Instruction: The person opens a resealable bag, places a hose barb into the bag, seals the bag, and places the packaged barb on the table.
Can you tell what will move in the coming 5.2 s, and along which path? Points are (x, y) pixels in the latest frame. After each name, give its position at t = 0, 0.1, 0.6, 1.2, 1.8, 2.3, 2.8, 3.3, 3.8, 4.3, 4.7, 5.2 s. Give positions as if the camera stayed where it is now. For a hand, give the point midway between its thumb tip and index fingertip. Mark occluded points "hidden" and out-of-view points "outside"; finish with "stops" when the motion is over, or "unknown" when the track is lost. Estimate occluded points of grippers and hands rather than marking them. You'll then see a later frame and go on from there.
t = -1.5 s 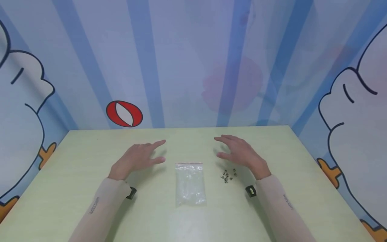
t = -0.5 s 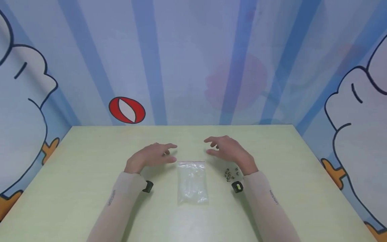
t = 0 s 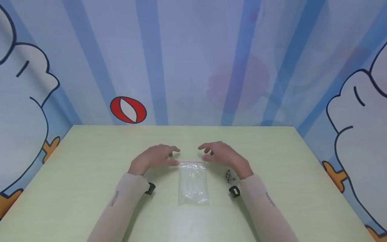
clear resealable plastic bag: (193, 183) (193, 183) (193, 183) (190, 186) (188, 191) (187, 188) (183, 180) (194, 162) (196, 160) (195, 159) stops
left hand: (180, 155) (181, 155) (185, 159) (184, 164) (186, 163) (187, 160) (185, 151) (191, 153) (194, 152) stops
right hand: (199, 151) (198, 152) (196, 157) (197, 165) (194, 162) (195, 162) (196, 159) (196, 153) (195, 152) stops

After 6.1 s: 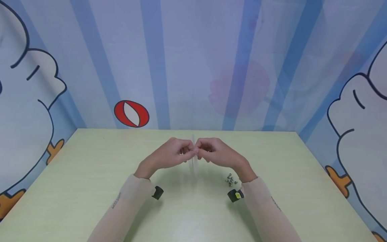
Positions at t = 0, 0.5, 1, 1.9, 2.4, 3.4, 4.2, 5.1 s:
clear resealable plastic bag: (193, 158) (194, 159) (194, 157) (196, 161) (196, 156) (199, 151) (199, 150) (195, 147)
left hand: (195, 153) (194, 154) (192, 154) (192, 158) (195, 154) (200, 164) (198, 169) (197, 162)
right hand: (195, 150) (196, 152) (197, 152) (193, 144) (197, 145) (202, 142) (205, 140) (202, 141)

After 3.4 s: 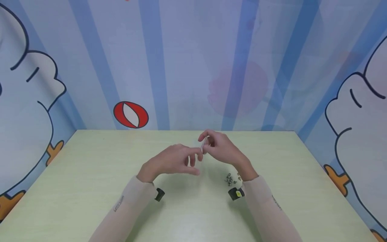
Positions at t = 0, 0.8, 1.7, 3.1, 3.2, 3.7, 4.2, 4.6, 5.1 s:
clear resealable plastic bag: (198, 151) (198, 150) (193, 147) (196, 149) (196, 149) (198, 151) (199, 156) (197, 158) (195, 161)
left hand: (199, 164) (197, 169) (196, 162) (199, 163) (199, 162) (200, 161) (197, 157) stops
right hand: (201, 142) (204, 139) (201, 141) (194, 149) (193, 148) (195, 154) stops

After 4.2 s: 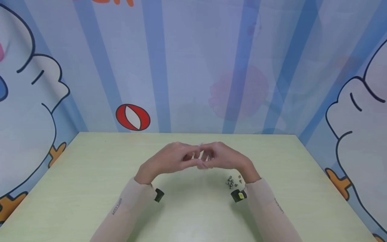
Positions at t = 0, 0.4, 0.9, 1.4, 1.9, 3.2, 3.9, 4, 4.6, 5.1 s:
clear resealable plastic bag: (200, 159) (199, 160) (197, 164) (190, 170) (190, 176) (194, 177) stops
left hand: (199, 160) (195, 160) (196, 159) (193, 164) (191, 168) (190, 174) (191, 176) (192, 175) (190, 172) (189, 173)
right hand: (195, 158) (197, 155) (196, 157) (197, 162) (199, 165) (204, 172) stops

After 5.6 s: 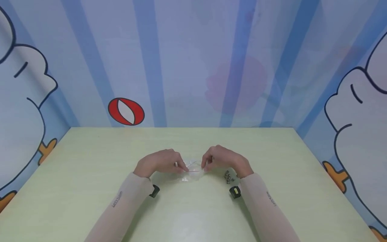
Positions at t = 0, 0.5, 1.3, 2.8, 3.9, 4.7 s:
small metal hose barb: hidden hidden hidden (225, 171) (215, 167) (207, 162)
right hand: (203, 166) (206, 164) (223, 165) (223, 168) (216, 162) (208, 160)

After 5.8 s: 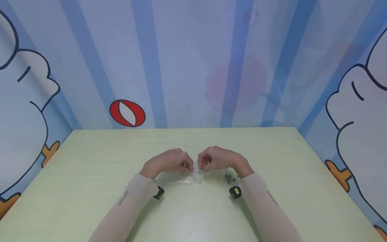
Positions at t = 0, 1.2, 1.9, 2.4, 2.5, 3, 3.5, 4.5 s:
small metal hose barb: hidden hidden hidden hidden hidden (221, 172) (218, 169) (206, 160)
right hand: (202, 165) (213, 162) (222, 167) (223, 170) (223, 170) (221, 168) (218, 165) (205, 158)

